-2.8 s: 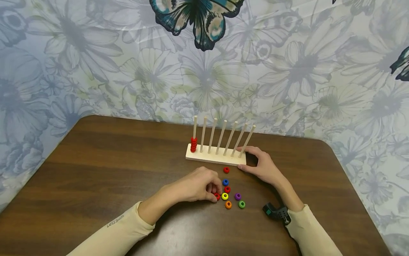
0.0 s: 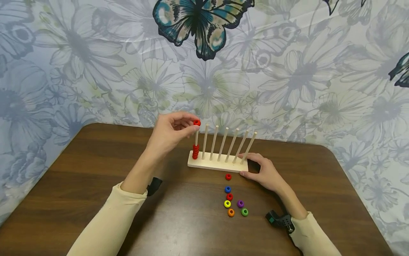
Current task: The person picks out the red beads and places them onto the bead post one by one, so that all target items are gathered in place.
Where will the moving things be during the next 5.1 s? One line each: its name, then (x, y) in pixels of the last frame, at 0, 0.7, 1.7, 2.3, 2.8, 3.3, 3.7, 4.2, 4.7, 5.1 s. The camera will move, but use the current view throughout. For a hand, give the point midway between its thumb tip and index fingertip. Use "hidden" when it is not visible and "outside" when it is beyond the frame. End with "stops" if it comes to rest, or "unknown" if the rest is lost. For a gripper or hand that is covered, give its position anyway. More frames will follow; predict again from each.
red bead: (197, 123) (196, 145) stops
red bead: (228, 177) (228, 177) (228, 177) (228, 177) (228, 179) (225, 183) (226, 182) (227, 182) (223, 165) (214, 150)
left hand: (194, 125) (191, 122) (210, 139) (225, 174) (224, 180) (220, 185) (221, 185) (222, 183) (218, 168) (209, 153)

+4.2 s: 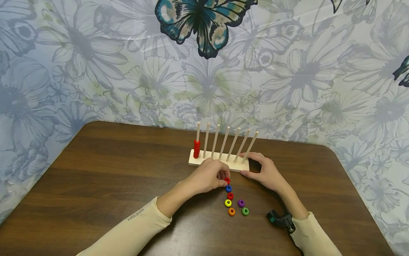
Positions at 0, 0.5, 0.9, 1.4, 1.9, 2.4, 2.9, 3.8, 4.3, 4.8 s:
red bead: (228, 181) (224, 165) (215, 149) (205, 130) (198, 122) (198, 123) (197, 140) stops
left hand: (223, 182) (219, 167) (210, 152) (201, 133) (195, 124) (195, 125) (190, 123) (210, 147) (226, 184) (229, 195)

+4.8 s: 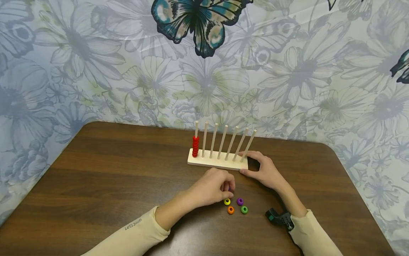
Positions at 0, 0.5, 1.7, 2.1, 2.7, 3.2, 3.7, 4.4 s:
red bead: (230, 194) (230, 194) (229, 183) (225, 169) (209, 141) (199, 127) (196, 121) (196, 136)
left hand: (228, 194) (225, 195) (225, 185) (220, 172) (206, 144) (196, 129) (193, 122) (190, 121)

